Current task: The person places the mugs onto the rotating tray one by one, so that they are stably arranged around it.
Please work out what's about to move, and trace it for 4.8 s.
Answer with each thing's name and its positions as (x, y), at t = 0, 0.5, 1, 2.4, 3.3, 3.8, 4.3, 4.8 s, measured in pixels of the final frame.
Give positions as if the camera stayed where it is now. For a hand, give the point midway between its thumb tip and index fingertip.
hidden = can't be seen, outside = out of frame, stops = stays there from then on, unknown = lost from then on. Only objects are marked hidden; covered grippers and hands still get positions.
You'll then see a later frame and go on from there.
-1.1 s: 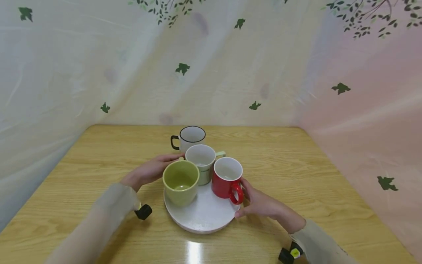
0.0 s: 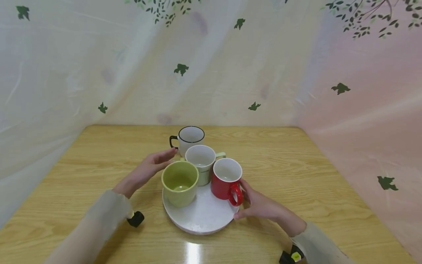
white mug with black rim and handle: (191, 140) (191, 140) (191, 140) (191, 140) (191, 140) (190, 141) (180, 141) (161, 148)
left hand: (175, 155) (171, 159) (167, 162) (168, 145) (175, 142) (175, 143) (163, 141) (143, 146)
right hand: (235, 193) (241, 203) (246, 188) (234, 189) stops

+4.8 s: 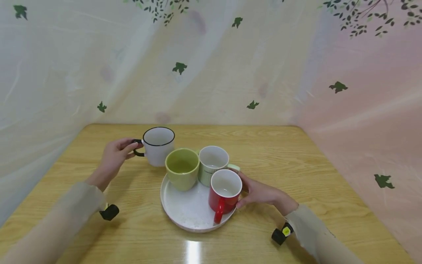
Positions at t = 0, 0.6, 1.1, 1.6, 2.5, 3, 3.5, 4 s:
white mug with black rim and handle: (158, 145) (143, 155) (139, 171) (148, 186) (162, 192) (164, 187) (167, 179) (172, 176)
left hand: (141, 143) (122, 153) (116, 167) (122, 180) (138, 184) (139, 178) (144, 173) (150, 171)

